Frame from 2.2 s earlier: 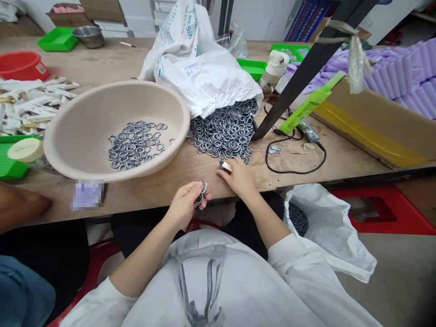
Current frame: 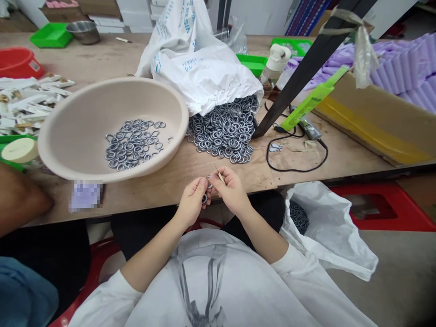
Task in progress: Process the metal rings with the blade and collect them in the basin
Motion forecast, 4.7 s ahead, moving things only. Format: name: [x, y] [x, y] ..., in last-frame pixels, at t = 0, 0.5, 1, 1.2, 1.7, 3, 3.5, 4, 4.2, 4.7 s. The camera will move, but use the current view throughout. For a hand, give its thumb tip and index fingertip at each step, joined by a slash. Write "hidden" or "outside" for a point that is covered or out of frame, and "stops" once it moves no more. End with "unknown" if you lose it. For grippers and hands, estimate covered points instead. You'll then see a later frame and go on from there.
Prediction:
small blade with white wrapped handle: [221, 176] [211, 188] [205, 152] [204, 145] [214, 168] [220, 164] [213, 175] [208, 183] [208, 185] [199, 176]
bunch of metal rings: [206, 191] [203, 193] [198, 196] [187, 193] [200, 181] [197, 189] [201, 193] [199, 190] [199, 191] [191, 186]
left hand: [210, 178]/[209, 191] [208, 179]/[203, 194] [203, 183]/[205, 190] [193, 182]/[194, 179] [202, 168]/[201, 177] [203, 177]/[201, 188] [210, 176]/[207, 188] [206, 173]/[201, 188] [206, 173]/[201, 189] [198, 170]/[194, 182]
right hand: [207, 178]/[210, 178] [207, 191]/[212, 199] [204, 155]/[206, 149] [205, 147]/[207, 145] [202, 170]/[204, 174] [218, 160]/[220, 174] [202, 181]/[206, 178] [202, 186]/[211, 193] [201, 187]/[212, 193] [194, 177]/[204, 187]

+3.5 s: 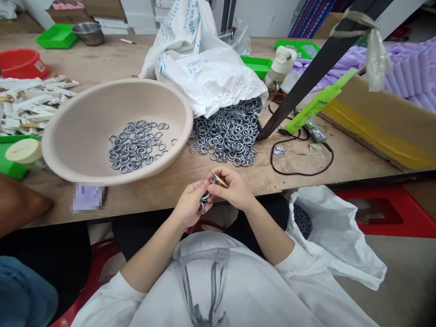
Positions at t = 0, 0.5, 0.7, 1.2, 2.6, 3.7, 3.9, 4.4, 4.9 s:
small blade with white wrapped handle: [218, 179] [212, 187] [212, 189] [203, 179] [209, 185] [203, 151] [211, 153] [211, 180] [205, 189]
bunch of metal rings: [205, 196] [203, 194] [204, 195] [195, 190] [198, 192] [187, 195] [185, 194] [200, 194] [195, 195]
left hand: [215, 180]/[211, 192] [210, 176]/[205, 192] [211, 177]/[205, 192] [203, 173]/[198, 186] [204, 178]/[201, 189] [193, 184]/[195, 180] [189, 175]/[193, 182] [203, 180]/[204, 189] [200, 178]/[199, 190]
right hand: [207, 185]/[210, 181] [207, 190]/[215, 197] [206, 191]/[216, 197] [198, 180]/[207, 190] [207, 186]/[209, 195] [205, 154]/[206, 151] [202, 156]/[202, 159] [200, 187]/[196, 178] [201, 192]/[208, 201]

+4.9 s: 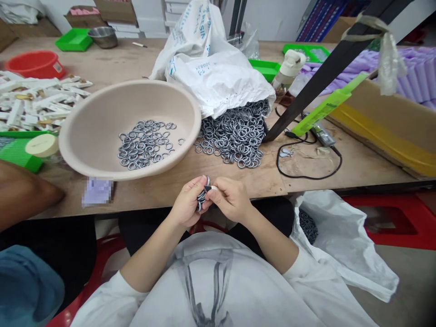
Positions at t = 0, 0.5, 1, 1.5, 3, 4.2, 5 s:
small blade with white wrapped handle: [212, 188] [212, 191] [219, 178] [210, 167] [216, 164] [221, 169] [220, 170]
bunch of metal rings: [202, 193] [203, 195] [202, 195] [191, 194] [191, 190] [190, 184] hidden
left hand: [208, 177]/[206, 189] [210, 179]/[205, 193] [211, 181]/[207, 195] [199, 179]/[197, 192] [201, 176]/[198, 180] [194, 170]/[196, 179] [205, 179]/[206, 181]
right hand: [209, 190]/[214, 200] [208, 194]/[218, 203] [213, 180]/[215, 180] [200, 171]/[204, 180] [207, 163]/[209, 173] [220, 168]/[224, 182] [212, 171]/[212, 181]

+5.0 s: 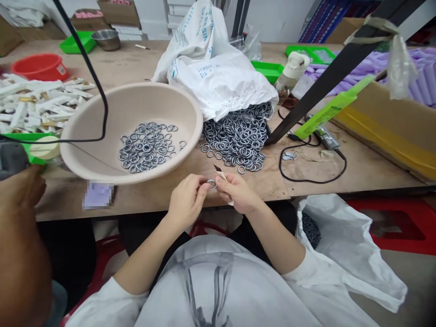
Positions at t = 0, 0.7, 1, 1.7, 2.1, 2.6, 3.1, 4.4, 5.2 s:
small blade with white wrapped handle: [221, 174] [214, 193] [225, 168] [219, 181] [219, 180] [216, 187] [217, 161] [211, 195] [210, 156]
bunch of metal rings: [211, 183] [208, 186] [214, 194] [205, 194] [209, 193] [209, 194] [195, 192] [206, 192] [187, 196]
left hand: [206, 184]/[207, 185] [213, 179]/[207, 194] [217, 186]/[209, 204] [209, 180]/[211, 194] [213, 181]/[209, 200] [213, 184]/[207, 202] [200, 179]/[204, 183] [211, 183]/[204, 197] [192, 181]/[197, 185]
right hand: [213, 176]/[213, 185] [210, 197]/[216, 203] [223, 170]/[224, 183] [209, 182]/[210, 187] [212, 181]/[211, 185] [213, 185]/[221, 196] [215, 165]/[215, 167] [206, 198]/[219, 206] [203, 159]/[204, 164]

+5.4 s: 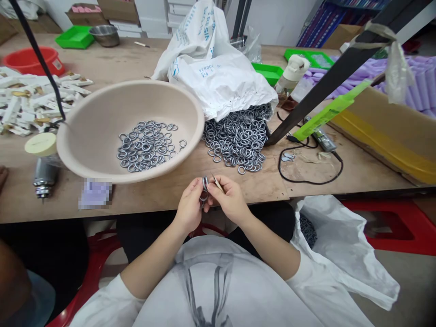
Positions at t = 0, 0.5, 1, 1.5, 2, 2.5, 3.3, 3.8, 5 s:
small blade with white wrapped handle: [217, 183] [227, 177] [216, 190] [244, 142] [232, 151] [252, 182] [224, 168] [220, 200] [227, 172]
bunch of metal rings: [204, 189] [209, 192] [209, 194] [146, 148] hidden hidden hidden hidden hidden
bunch of metal rings: hidden hidden hidden hidden hidden [237, 180] [210, 176] [216, 192] [210, 179]
left hand: [207, 178]/[208, 185] [214, 182]/[212, 194] [217, 189]/[211, 200] [153, 139]/[147, 151] [206, 165]/[209, 158] [238, 176]/[235, 171] [213, 164]/[211, 180] [221, 182]/[212, 201] [204, 169]/[211, 179]
right hand: [208, 182]/[208, 186] [220, 180]/[214, 184] [217, 187]/[223, 199] [235, 143]/[242, 136] [225, 151]/[229, 145] [243, 183]/[241, 175] [216, 166]/[214, 170] [217, 204]/[223, 208] [216, 169]/[214, 180]

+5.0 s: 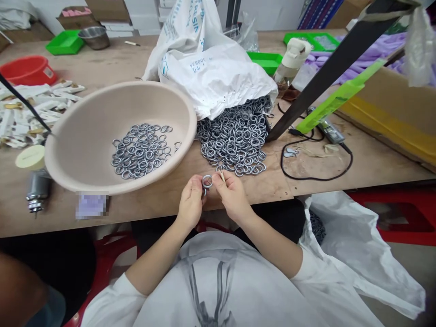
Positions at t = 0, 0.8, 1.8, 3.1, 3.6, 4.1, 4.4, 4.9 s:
small blade with white wrapped handle: [223, 177] [215, 192] [231, 170] [222, 193] [219, 168] [232, 179] [226, 191] [226, 183]
bunch of metal rings: [206, 184] [210, 185] [206, 190] [214, 196] [166, 158] hidden hidden hidden
metal ring: hidden hidden hidden hidden hidden [218, 182] [216, 186] [214, 190]
left hand: [199, 175]/[208, 184] [213, 175]/[207, 191] [209, 175]/[209, 181] [215, 183]/[211, 197] [171, 160]/[174, 161] [216, 183]/[219, 185] [218, 180]/[215, 191] [217, 181]/[213, 198]
right hand: [211, 175]/[210, 185] [208, 195]/[219, 200] [220, 170]/[217, 169] [220, 196]/[229, 205] [217, 172]/[221, 170] [225, 177]/[221, 182] [217, 191]/[217, 187] [222, 184]/[221, 191]

